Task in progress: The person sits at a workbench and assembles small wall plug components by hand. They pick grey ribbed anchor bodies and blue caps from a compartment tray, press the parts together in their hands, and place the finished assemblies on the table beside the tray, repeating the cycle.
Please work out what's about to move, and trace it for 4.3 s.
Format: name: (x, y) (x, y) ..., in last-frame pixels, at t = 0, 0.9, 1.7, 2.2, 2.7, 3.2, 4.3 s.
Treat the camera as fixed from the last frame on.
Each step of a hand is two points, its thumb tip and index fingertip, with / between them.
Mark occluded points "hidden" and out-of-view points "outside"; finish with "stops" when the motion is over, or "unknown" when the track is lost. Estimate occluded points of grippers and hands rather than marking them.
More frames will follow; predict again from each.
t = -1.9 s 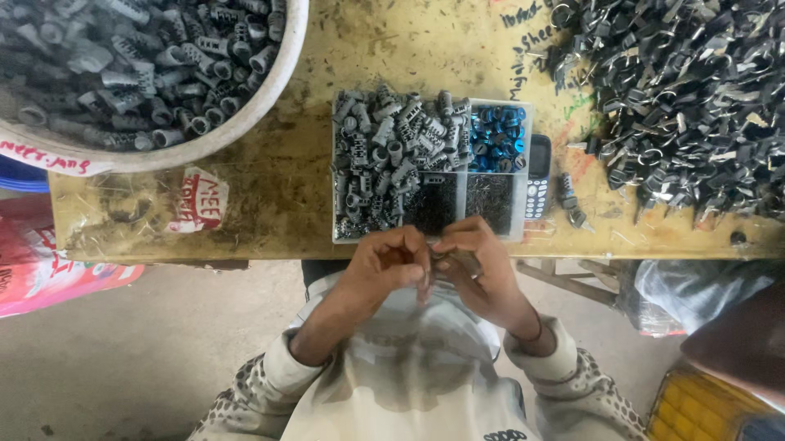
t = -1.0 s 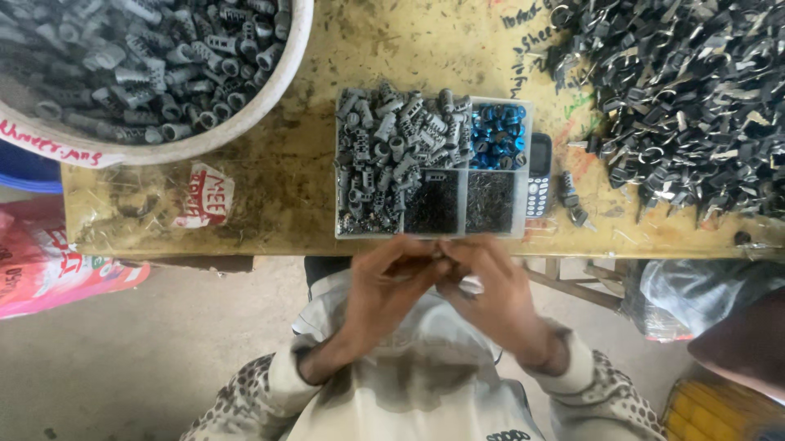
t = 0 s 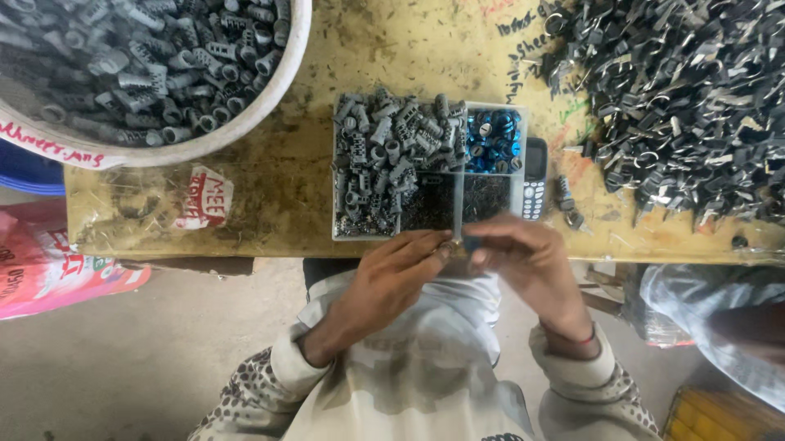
grey lock cylinder with blue cap and key: (569, 205) (569, 205) (440, 240) (442, 258) hidden hidden hidden
blue cap: (471, 244) (444, 273) (441, 263) hidden hidden hidden hidden
left hand: (433, 264)/(444, 254) (436, 281)/(439, 258) (430, 277)/(437, 252) (438, 295)/(440, 280) (355, 236)/(364, 217) (345, 242)/(363, 215) (435, 252)/(437, 234)
right hand: (477, 255)/(474, 224) (492, 251)/(482, 231) (453, 276)/(477, 252) (464, 331)/(454, 271) (444, 238)/(443, 218) (451, 231)/(445, 206) (457, 247)/(448, 252)

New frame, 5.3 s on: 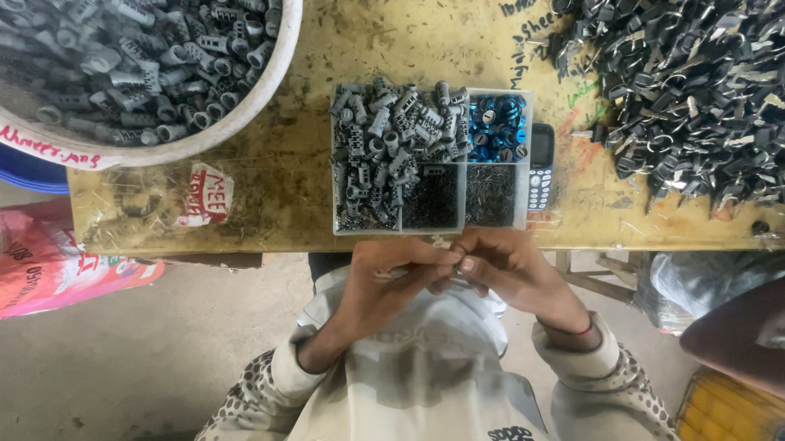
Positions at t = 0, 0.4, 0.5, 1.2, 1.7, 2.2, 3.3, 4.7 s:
small metal insert: (456, 261) (441, 264) (433, 259) (445, 245) (448, 260) (438, 287) (435, 261) (449, 265)
left hand: (445, 269)/(453, 255) (434, 275)/(438, 263) (426, 266)/(431, 255) (437, 250)/(441, 243) (440, 266)/(445, 253) (436, 295)/(439, 290) (433, 272)/(424, 271) (441, 272)/(446, 265)
right hand: (462, 265)/(451, 264) (454, 269)/(449, 246) (468, 248)/(465, 235) (464, 252)/(470, 242) (459, 266)/(464, 256) (432, 198)/(436, 186) (463, 265)/(444, 255) (522, 144)/(516, 132)

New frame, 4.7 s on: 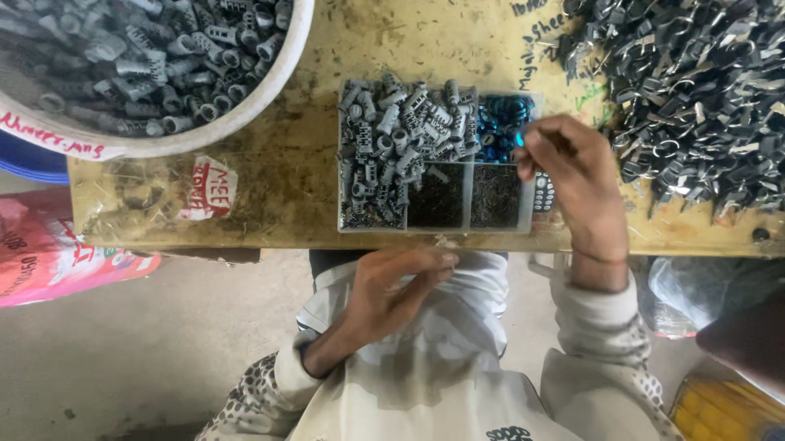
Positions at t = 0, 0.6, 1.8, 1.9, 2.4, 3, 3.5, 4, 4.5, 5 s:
grey lock cylinder with blue cap and key: hidden hidden (678, 181) (611, 249) (604, 219) (597, 187) stops
blue cap: (520, 138) (471, 260) (459, 269) (467, 270) (472, 292) hidden hidden hidden hidden hidden
left hand: (444, 272)/(448, 265) (448, 281)/(452, 272) (454, 282)/(462, 257) (459, 280)/(469, 256) (467, 300)/(478, 277) (372, 232)/(381, 211) (361, 238)/(370, 222) (362, 245)/(375, 217) (366, 238)/(373, 220) (372, 231)/(370, 216)
right hand: (528, 145)/(522, 133) (482, 263)/(472, 248) (669, 180)/(670, 179) (603, 265)/(602, 249) (501, 297)/(474, 255) (497, 208)/(497, 195) (458, 216)/(456, 201) (454, 212)/(455, 199) stops

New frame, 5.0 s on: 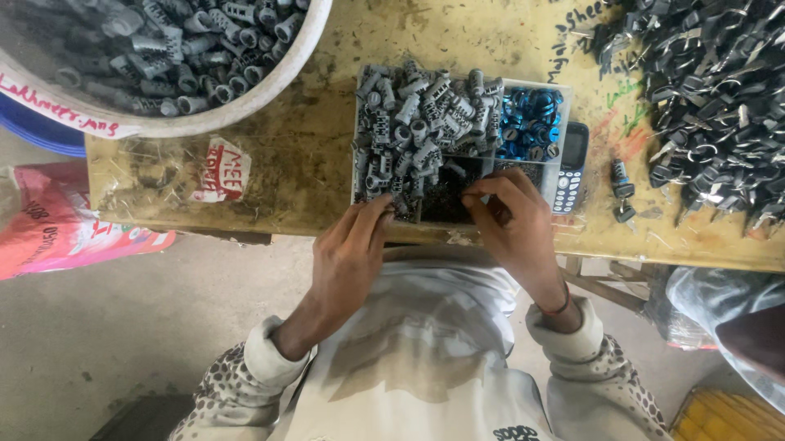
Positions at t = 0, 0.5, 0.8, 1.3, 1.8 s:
small metal insert: hidden hidden (398, 207) (470, 231) (469, 236)
left hand: (384, 222)/(383, 207) (380, 218)/(391, 202) (384, 216)/(393, 203) (459, 240)/(468, 220) (455, 241)/(461, 225)
right hand: (471, 202)/(473, 191) (469, 202)/(472, 196) (475, 202)/(473, 203) (482, 230)/(470, 232) (478, 236)/(469, 234)

